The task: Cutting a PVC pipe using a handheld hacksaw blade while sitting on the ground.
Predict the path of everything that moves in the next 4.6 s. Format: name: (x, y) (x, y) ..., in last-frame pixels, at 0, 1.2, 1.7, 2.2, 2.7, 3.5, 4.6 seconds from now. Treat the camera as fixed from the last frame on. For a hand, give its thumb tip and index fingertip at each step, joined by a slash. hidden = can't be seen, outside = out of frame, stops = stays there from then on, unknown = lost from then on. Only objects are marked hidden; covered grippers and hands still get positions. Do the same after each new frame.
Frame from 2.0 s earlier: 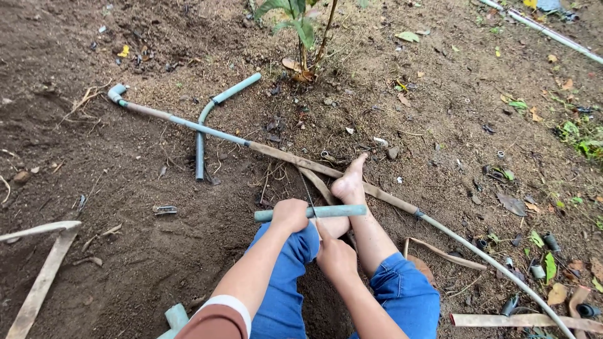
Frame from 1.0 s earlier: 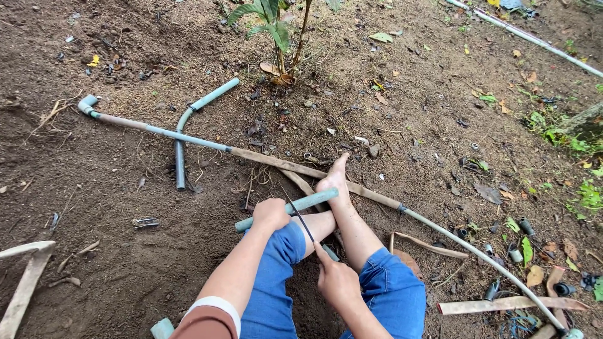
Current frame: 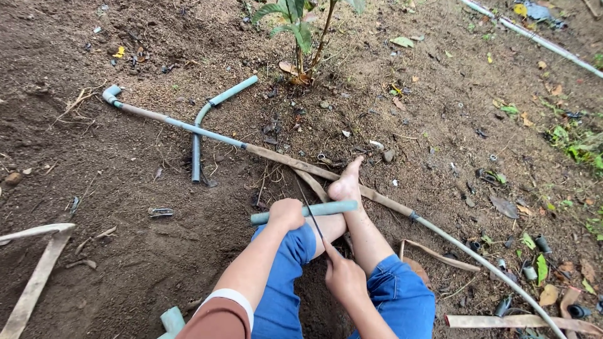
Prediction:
right hand: (331, 264)/(326, 243) (321, 246)/(318, 224) (319, 250)/(320, 231) (320, 249)/(319, 227) (320, 247)/(317, 226) (326, 260)/(324, 234) (333, 269)/(329, 243)

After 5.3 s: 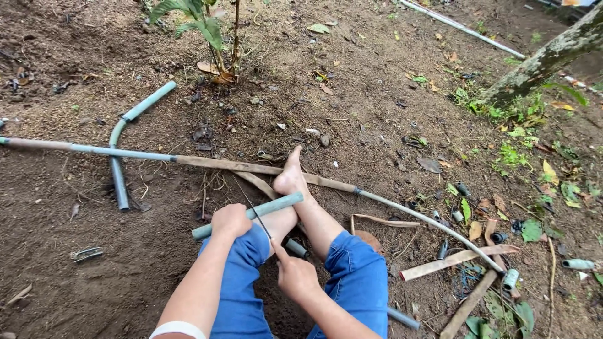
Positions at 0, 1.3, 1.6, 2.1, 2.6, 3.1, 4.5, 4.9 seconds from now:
right hand: (282, 266)/(276, 240) (279, 275)/(279, 238) (279, 276)/(278, 239) (279, 277)/(280, 239) (279, 277)/(280, 239) (280, 276)/(281, 239) (264, 243)/(264, 234) (278, 245)/(268, 225)

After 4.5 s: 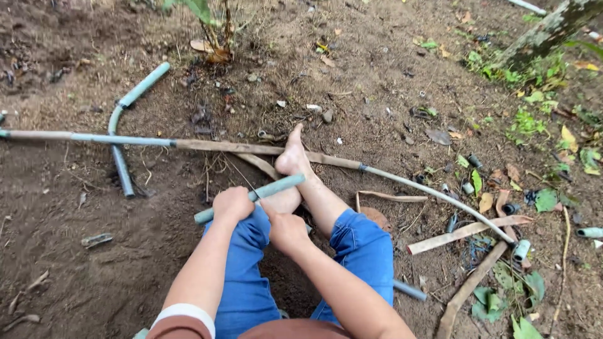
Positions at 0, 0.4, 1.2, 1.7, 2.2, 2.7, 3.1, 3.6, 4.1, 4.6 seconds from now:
short pale blue PVC pipe: (251, 197) (259, 200) (257, 197) (257, 200) (257, 197) (258, 195) (262, 188) stops
hacksaw blade: (248, 185) (256, 190) (260, 196) (259, 199) (257, 193) (256, 190) (252, 184) (245, 182) (250, 176) (257, 179)
left hand: (248, 205)/(245, 204) (253, 205)/(249, 203) (253, 206)/(248, 203) (254, 207)/(248, 204) (256, 207)/(250, 203) (254, 205)/(250, 201) (258, 198)/(251, 195) (258, 192)/(250, 193) (260, 196)/(253, 194) (264, 197)/(255, 193)
right hand: (268, 224)/(267, 215) (282, 225)/(270, 206) (297, 240)/(283, 217) (299, 241)/(283, 219) (298, 240)/(282, 216) (278, 222)/(289, 198) (289, 217)/(291, 218) (281, 226)/(279, 223) stops

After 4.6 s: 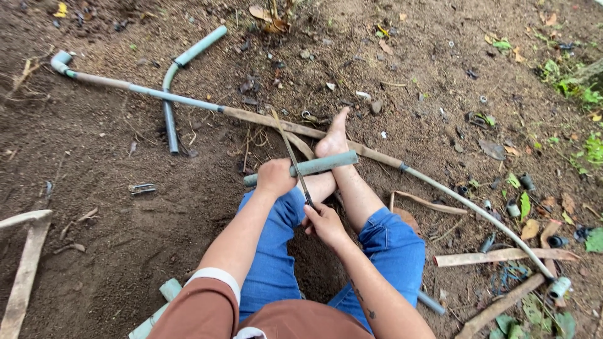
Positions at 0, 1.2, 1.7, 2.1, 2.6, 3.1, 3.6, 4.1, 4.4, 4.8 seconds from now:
short pale blue PVC pipe: (301, 169) (297, 171) (300, 169) (292, 167) (290, 169) (289, 165) (287, 169) (286, 170) stops
hacksaw blade: (293, 159) (294, 165) (302, 175) (300, 157) (295, 164) (291, 163) (290, 167) (290, 171) stops
left hand: (296, 178)/(287, 173) (297, 179)/(286, 173) (298, 177)/(291, 167) (292, 179)/(287, 164) (291, 177)/(286, 167) (288, 173)/(282, 164) (284, 178)/(281, 167) stops
right hand: (307, 207)/(304, 209) (311, 201)/(307, 203) (311, 202)/(313, 202) (319, 206)/(313, 209) (317, 210)/(318, 208) (314, 213)/(316, 206) (313, 216)/(313, 205) (312, 223)/(314, 211) stops

